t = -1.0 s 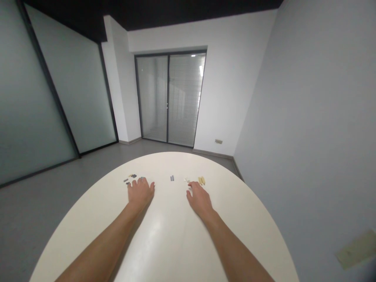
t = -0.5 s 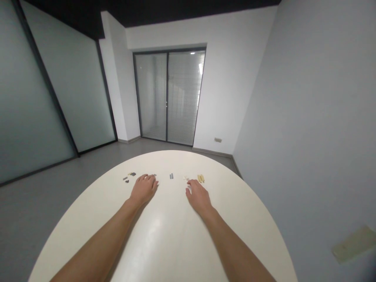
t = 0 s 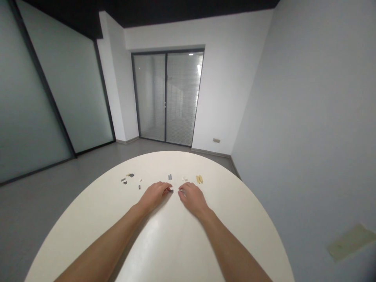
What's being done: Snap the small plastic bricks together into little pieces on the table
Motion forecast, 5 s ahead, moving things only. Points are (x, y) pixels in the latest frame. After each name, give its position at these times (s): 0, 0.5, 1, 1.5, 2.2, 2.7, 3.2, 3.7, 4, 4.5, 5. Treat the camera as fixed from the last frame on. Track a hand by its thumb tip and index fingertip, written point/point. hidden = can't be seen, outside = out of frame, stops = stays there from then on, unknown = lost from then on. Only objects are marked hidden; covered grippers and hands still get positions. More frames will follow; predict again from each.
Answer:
left hand: (167, 191)/(172, 188) (171, 193)/(174, 191) (174, 187)/(177, 187) (177, 185)/(176, 182) (179, 186)/(180, 186) stops

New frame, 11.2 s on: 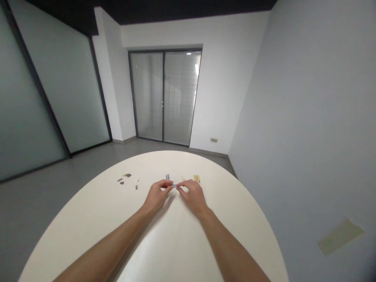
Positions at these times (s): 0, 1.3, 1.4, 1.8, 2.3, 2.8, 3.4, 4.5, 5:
left hand: (174, 186)/(174, 184) (172, 192)/(175, 193) (172, 192)/(174, 193) (173, 191)/(174, 191) (172, 188)/(175, 189) (174, 188)/(175, 190) (174, 189)/(175, 189) (173, 189)/(176, 189) (173, 189)/(178, 189)

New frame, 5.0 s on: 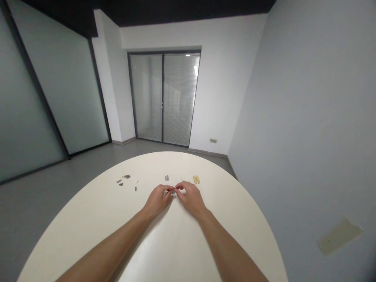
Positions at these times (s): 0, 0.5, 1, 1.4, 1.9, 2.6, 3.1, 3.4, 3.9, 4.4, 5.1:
long light gray brick: (175, 190) (174, 190) (175, 189) (175, 190) (175, 190) (173, 189) (168, 186) (164, 184) (163, 185) (162, 185) (164, 181)
left hand: (173, 190)/(177, 190) (173, 190)/(177, 190) (173, 191)/(177, 190) (173, 191)/(177, 190) (171, 191)/(175, 191) (170, 191)/(174, 191) (164, 188)/(167, 188) (161, 187)/(164, 186) (160, 186)/(162, 186) (160, 188)/(163, 185) (162, 191)/(165, 180)

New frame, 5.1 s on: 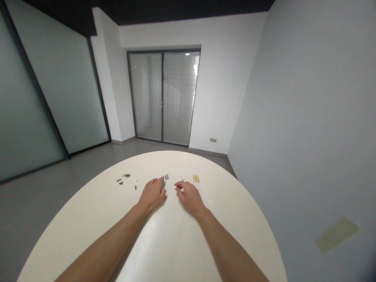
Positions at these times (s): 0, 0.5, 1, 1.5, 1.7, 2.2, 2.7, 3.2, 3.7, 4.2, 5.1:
short gray brick: (136, 187) (136, 187) hidden hidden hidden (163, 186) (171, 191) (174, 188) (174, 186) stops
left hand: (162, 189)/(165, 178) (163, 189)/(166, 178) (158, 185)/(152, 177) (148, 185)/(143, 181) (143, 186)/(143, 184) (160, 189)/(166, 183) (173, 195)/(176, 182) (171, 191)/(172, 184) (171, 188)/(173, 188) stops
right hand: (178, 189)/(175, 186) (178, 189)/(175, 186) (178, 189)/(175, 186) (178, 189)/(175, 187) (178, 190)/(175, 187) (178, 190)/(174, 187) (173, 193)/(170, 193) (176, 188)/(175, 189) stops

